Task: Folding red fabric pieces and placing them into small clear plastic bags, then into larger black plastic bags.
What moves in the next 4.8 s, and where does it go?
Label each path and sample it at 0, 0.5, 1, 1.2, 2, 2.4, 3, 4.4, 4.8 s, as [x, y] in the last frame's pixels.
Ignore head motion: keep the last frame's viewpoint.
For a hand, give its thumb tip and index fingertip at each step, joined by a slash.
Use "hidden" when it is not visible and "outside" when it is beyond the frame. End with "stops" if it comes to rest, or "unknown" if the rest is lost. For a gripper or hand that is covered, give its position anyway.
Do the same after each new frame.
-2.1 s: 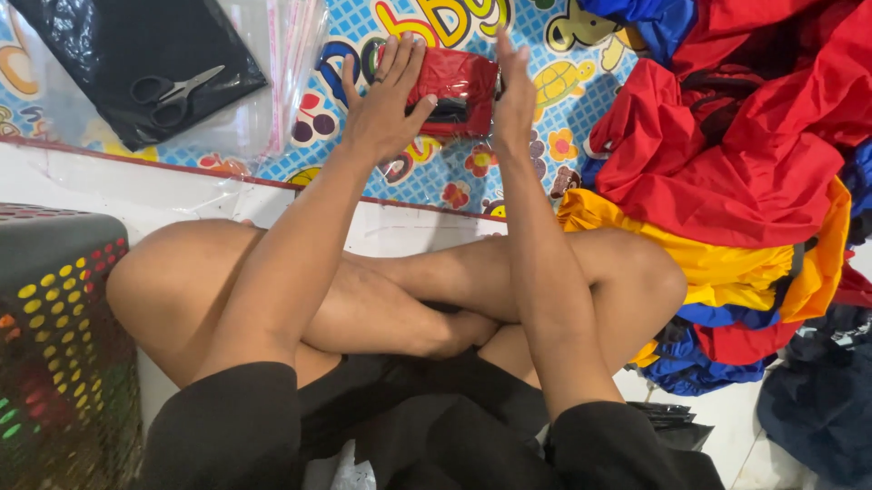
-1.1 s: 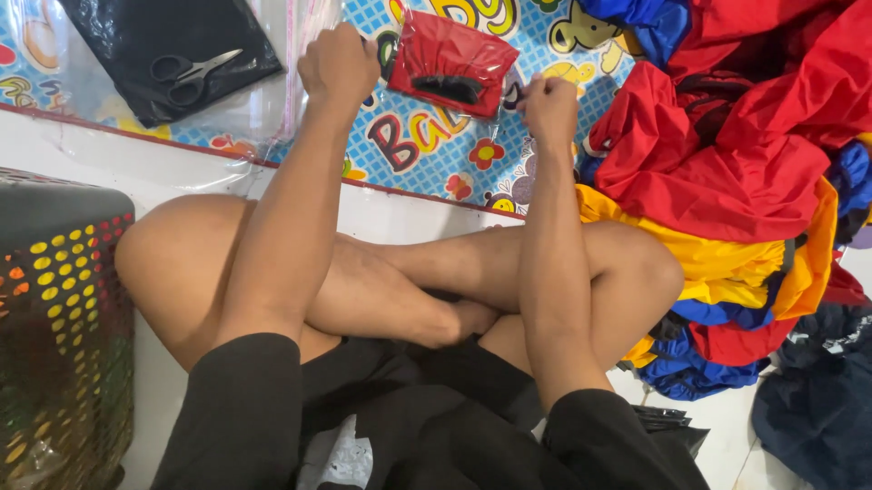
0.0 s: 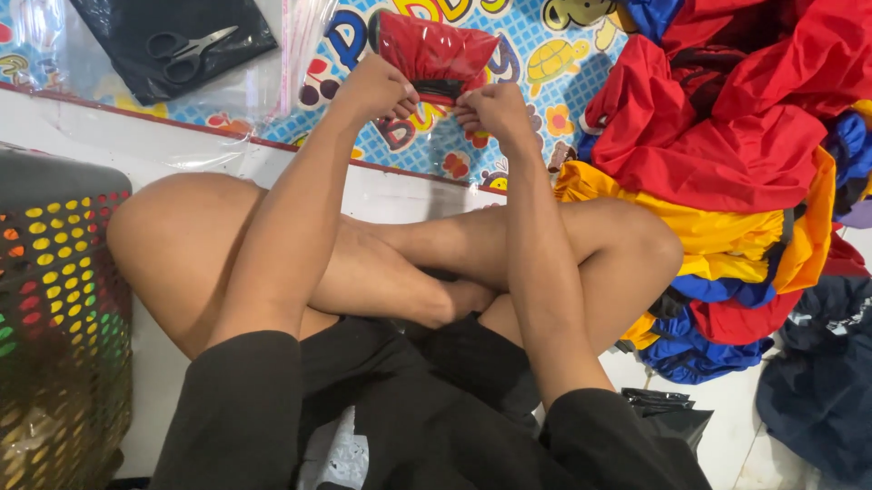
left hand: [407, 89]/[414, 101] [413, 83]/[411, 102] [484, 128]/[491, 88] [478, 161]/[488, 129] [454, 72]/[460, 31] [446, 76]/[428, 22] [444, 75]/[432, 22] [374, 119]/[362, 124] [442, 63]/[435, 24]
right hand: [466, 97]/[459, 105] [490, 93]/[483, 103] [499, 39]/[494, 47] [496, 38]/[490, 45] [498, 30]/[496, 42] [455, 64]/[475, 22] [457, 64]/[472, 22] [421, 53]/[422, 14] [461, 60]/[466, 23]

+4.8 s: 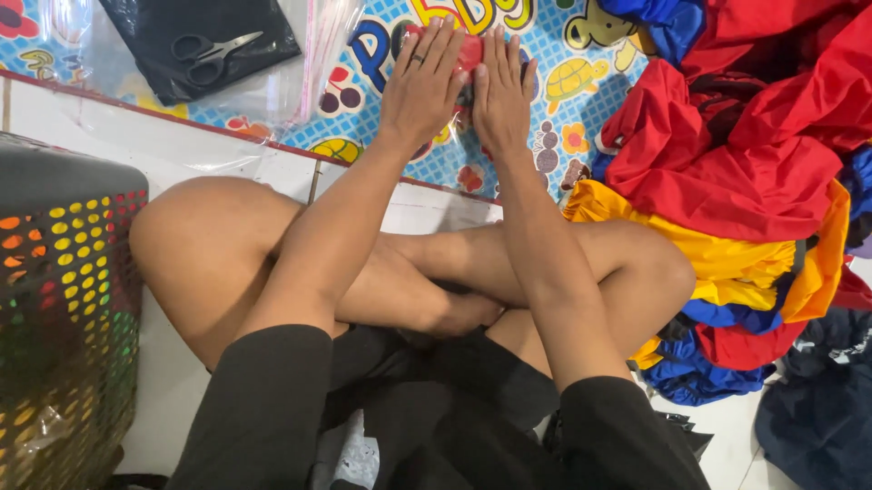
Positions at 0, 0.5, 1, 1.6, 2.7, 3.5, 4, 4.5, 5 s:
folded red fabric in clear plastic bag: [461, 71] [459, 67] [463, 68] [456, 69] [465, 64] [480, 78] [475, 77] [472, 86] [471, 83]
left hand: [462, 68]/[457, 28] [448, 76]/[442, 28] [449, 69]/[442, 17] [401, 90]/[389, 98] [372, 114]/[415, 94] [433, 42]/[432, 47] [425, 32]/[432, 46] [428, 37]/[431, 56] [430, 29]/[429, 40]
right hand: [480, 66]/[488, 29] [479, 71]/[494, 30] [496, 55]/[505, 23] [501, 119]/[499, 132] [512, 114]/[508, 112] [528, 71]/[522, 80] [534, 68]/[525, 84] [533, 65]/[526, 82] [531, 56]/[529, 77]

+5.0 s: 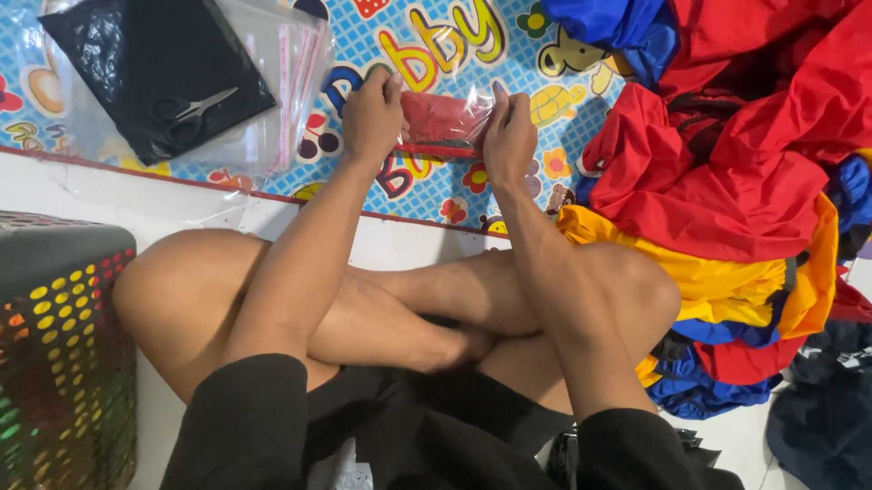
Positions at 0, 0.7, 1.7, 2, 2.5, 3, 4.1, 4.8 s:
left hand: [397, 76]/[398, 84] [462, 133]/[464, 99] [460, 147]/[464, 117] [452, 144]/[455, 130] [448, 127]/[451, 85] [447, 125]/[448, 81] [386, 115]/[381, 120] [390, 107]/[389, 113]
right hand: [498, 94]/[499, 113] [497, 101]/[499, 114] [458, 116]/[459, 95] [463, 122]/[472, 83] [461, 127]/[472, 87] [460, 124]/[472, 85] [501, 141]/[503, 143] [507, 124]/[507, 132]

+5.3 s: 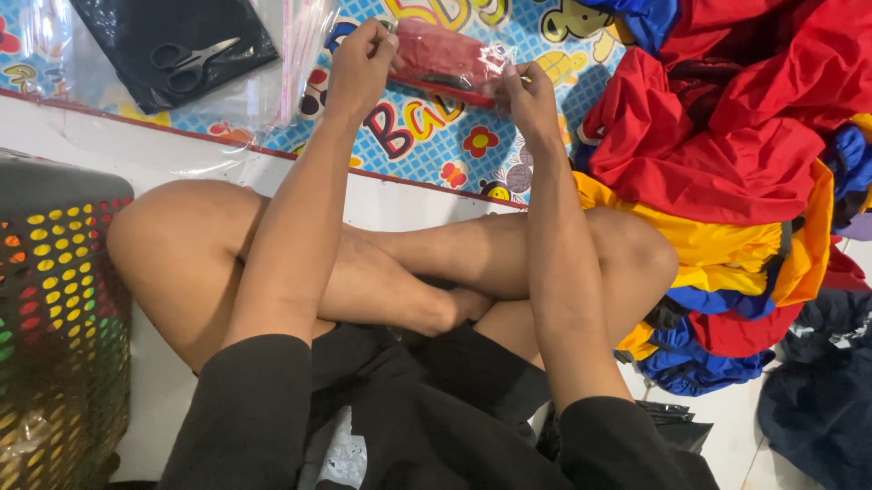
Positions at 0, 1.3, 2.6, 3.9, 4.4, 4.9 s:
folded red fabric in clear plastic bag: [448, 63] [441, 78] [454, 82] [451, 71] [455, 72] [439, 70]
left hand: [393, 45]/[394, 52] [391, 33]/[386, 34] [460, 86]/[469, 50] [448, 65]/[449, 22] [451, 55]/[450, 14] outside
right hand: [508, 69]/[504, 78] [509, 48]/[508, 61] [468, 70]/[481, 35] [468, 70]/[484, 36] [471, 58]/[489, 25] [493, 46]/[501, 15]

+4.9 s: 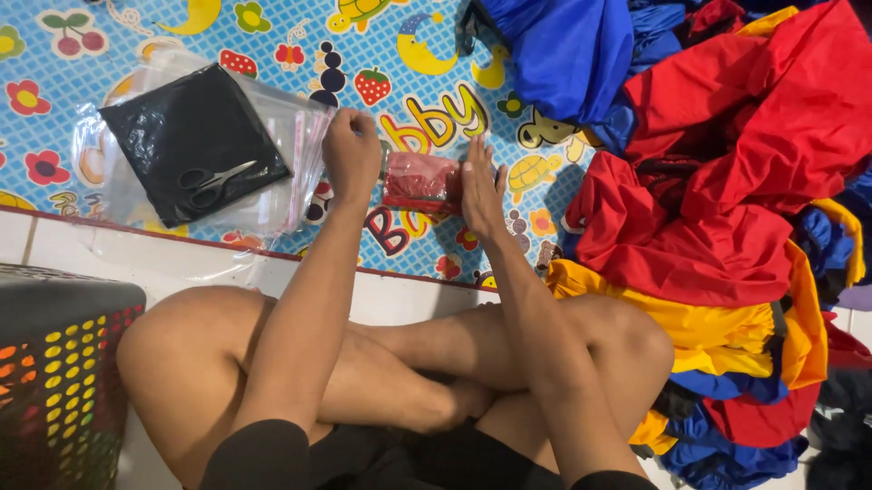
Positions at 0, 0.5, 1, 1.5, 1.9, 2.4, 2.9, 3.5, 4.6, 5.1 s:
folded red fabric in clear plastic bag: [426, 182] [435, 180] [443, 157] [436, 142] [431, 164] [433, 175] [435, 179] stops
left hand: [371, 119]/[376, 127] [401, 165]/[380, 156] [400, 125]/[394, 132] [395, 127]/[391, 142] [392, 158]/[392, 164] [398, 160]/[391, 168] [423, 153]/[420, 145] [446, 168]/[454, 137] [441, 159]/[442, 123] [441, 159]/[440, 126]
right hand: [471, 162]/[476, 135] [480, 163]/[487, 167] [498, 145]/[496, 155] [490, 141]/[486, 153] [465, 169]/[463, 178] [479, 168]/[475, 182] [477, 166]/[473, 182] [448, 165]/[460, 135] [455, 169]/[471, 140] [454, 169]/[468, 139]

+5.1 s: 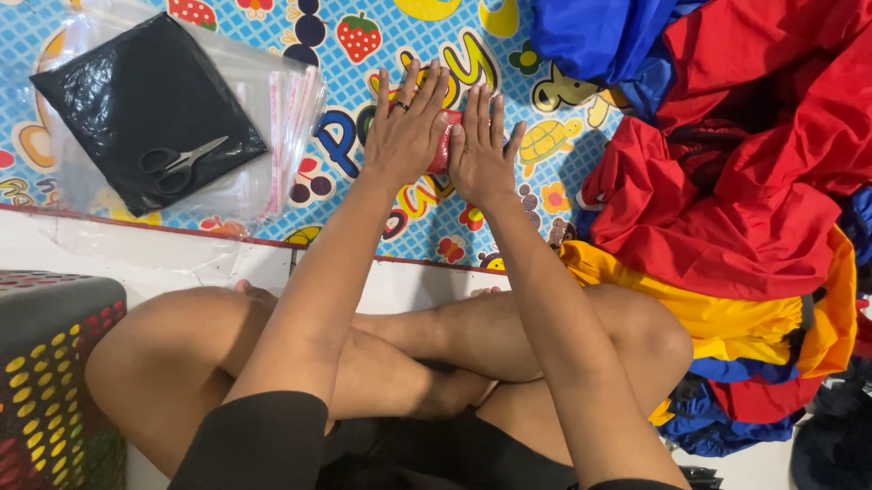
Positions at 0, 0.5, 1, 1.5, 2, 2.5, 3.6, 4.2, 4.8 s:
folded red fabric in clear plastic bag: [441, 139] [443, 141] [435, 134] [443, 121] [422, 132] [432, 150] stops
left hand: [444, 116]/[444, 75] [447, 115]/[444, 73] [432, 128]/[441, 93] [421, 127]/[440, 104] [421, 164]/[422, 140] [427, 143]/[427, 107] [429, 141]/[426, 100] [409, 128]/[416, 92] [410, 140]/[404, 92]
right hand: [459, 129]/[475, 92] [457, 127]/[474, 92] [458, 122]/[473, 87] [471, 129]/[464, 103] [441, 173]/[448, 153] [442, 144]/[453, 109] [437, 145]/[455, 108] [454, 141]/[463, 104] [450, 147]/[467, 110]

